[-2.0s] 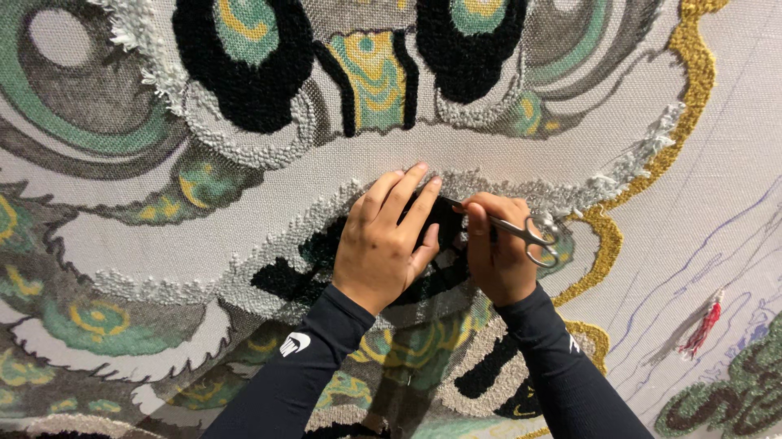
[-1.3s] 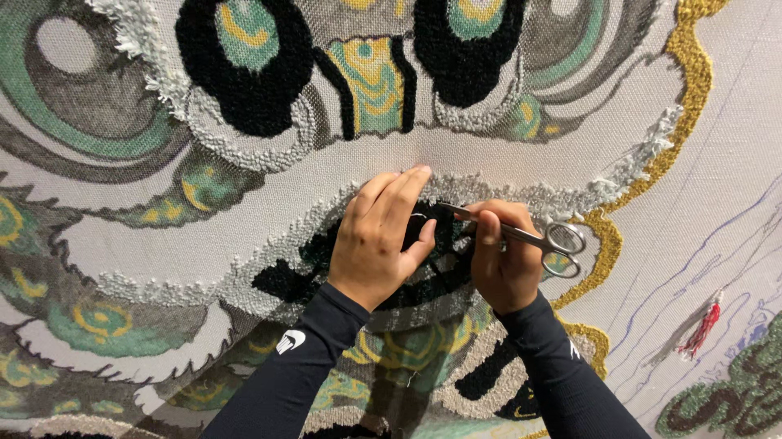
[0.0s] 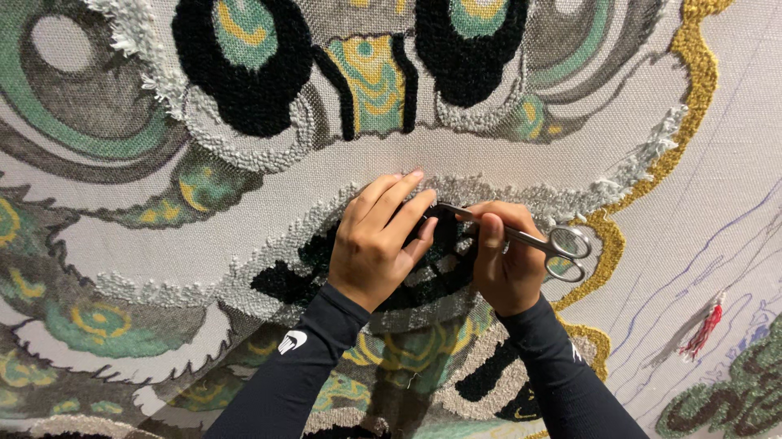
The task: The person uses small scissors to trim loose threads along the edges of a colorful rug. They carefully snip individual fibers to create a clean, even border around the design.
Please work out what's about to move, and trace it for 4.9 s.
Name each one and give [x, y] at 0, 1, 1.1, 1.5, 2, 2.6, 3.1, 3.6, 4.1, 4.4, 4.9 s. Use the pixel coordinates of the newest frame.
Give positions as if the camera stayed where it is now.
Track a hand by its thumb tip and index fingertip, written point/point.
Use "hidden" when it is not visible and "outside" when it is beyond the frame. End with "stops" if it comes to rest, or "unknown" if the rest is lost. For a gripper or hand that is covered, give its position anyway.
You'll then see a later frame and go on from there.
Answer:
small silver scissors: [522, 237] [504, 229] [519, 234] [513, 229] [512, 227] [510, 227] [505, 228] [501, 228] [500, 228] [519, 236] [516, 235]
right hand: [488, 217]/[480, 210] [468, 210]/[465, 205] [485, 213]/[475, 205] [478, 208]/[472, 202] [479, 207]/[475, 203] [475, 208]/[470, 202] [466, 207]/[464, 202] [465, 208]/[463, 203] [464, 210]/[460, 205] [484, 216]/[479, 208] [480, 212]/[473, 206]

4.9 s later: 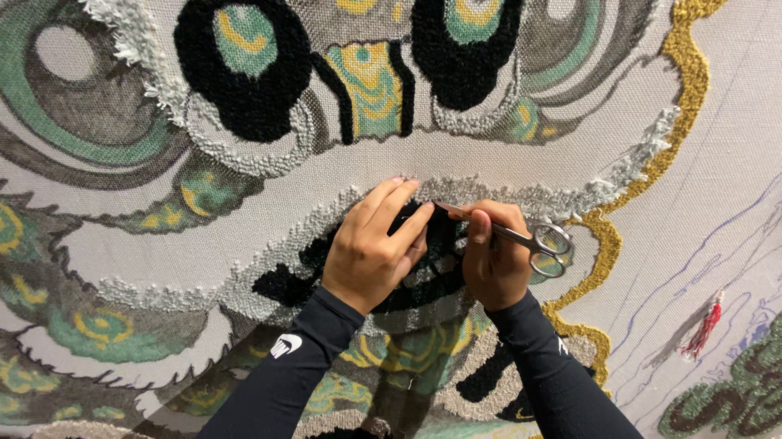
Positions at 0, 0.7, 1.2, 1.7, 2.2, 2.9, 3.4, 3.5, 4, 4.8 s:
small silver scissors: [512, 235] [513, 237] [503, 232] [521, 232] [511, 219] [540, 202] [519, 218] [514, 216] [526, 222] [519, 226]
left hand: [422, 228]/[429, 201] [418, 227]/[411, 205] [422, 228]/[415, 218] [439, 249]/[414, 233] [452, 274]/[418, 254] [439, 219]/[422, 170] [437, 217]/[420, 167] [436, 215]/[421, 165] [430, 217]/[432, 166] [438, 210]/[434, 165]
right hand: [476, 213]/[470, 207] [481, 217]/[472, 211] [467, 216]/[462, 209] [489, 215]/[484, 207] [473, 203]/[471, 196] [503, 198]/[497, 185] [478, 205]/[475, 194] [471, 202]/[473, 191] [480, 206]/[478, 197] [475, 207]/[474, 200]

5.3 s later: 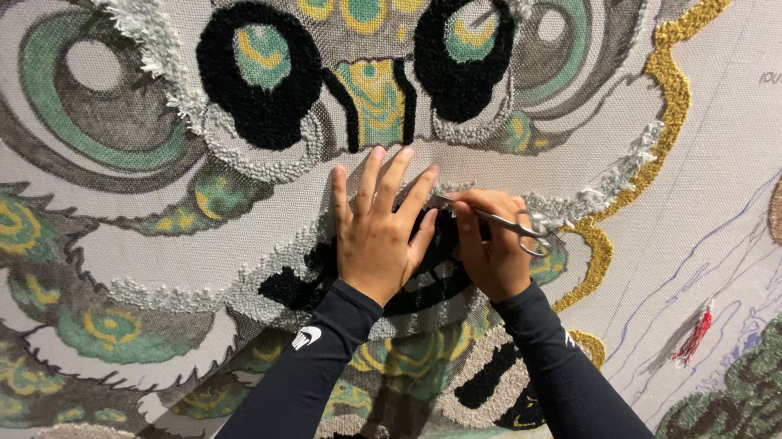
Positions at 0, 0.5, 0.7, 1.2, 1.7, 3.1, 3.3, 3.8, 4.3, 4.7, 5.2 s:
small silver scissors: [499, 221] [497, 220] [511, 225] [490, 223] [508, 222] [498, 220] [515, 223] [499, 220] [500, 215] [511, 214] [492, 209]
right hand: [459, 205]/[460, 200] [459, 202]/[459, 196] [469, 208]/[467, 201] [455, 210]/[454, 203] [467, 204]/[465, 198] [460, 204]/[461, 197] [474, 206]/[476, 196] [460, 200]/[462, 196] [463, 199]/[463, 194] [470, 199]/[471, 192] [453, 194]/[458, 190]

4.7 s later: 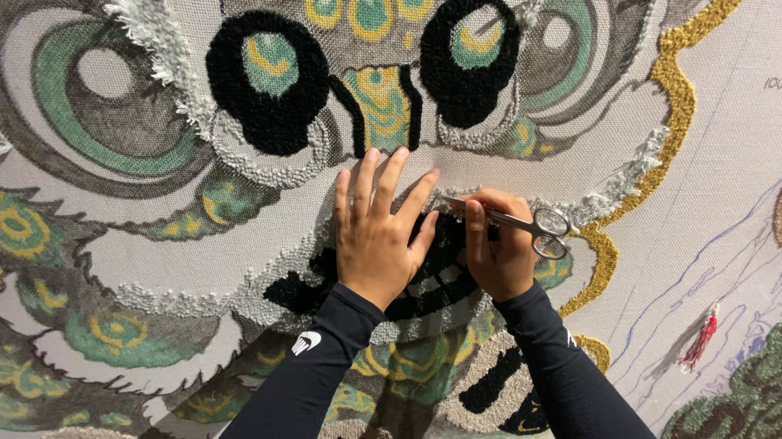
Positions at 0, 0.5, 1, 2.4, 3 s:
small silver scissors: [511, 221] [492, 216] [498, 209] stops
right hand: [471, 205]/[472, 199] [454, 200]/[458, 197] [461, 197]/[464, 191] stops

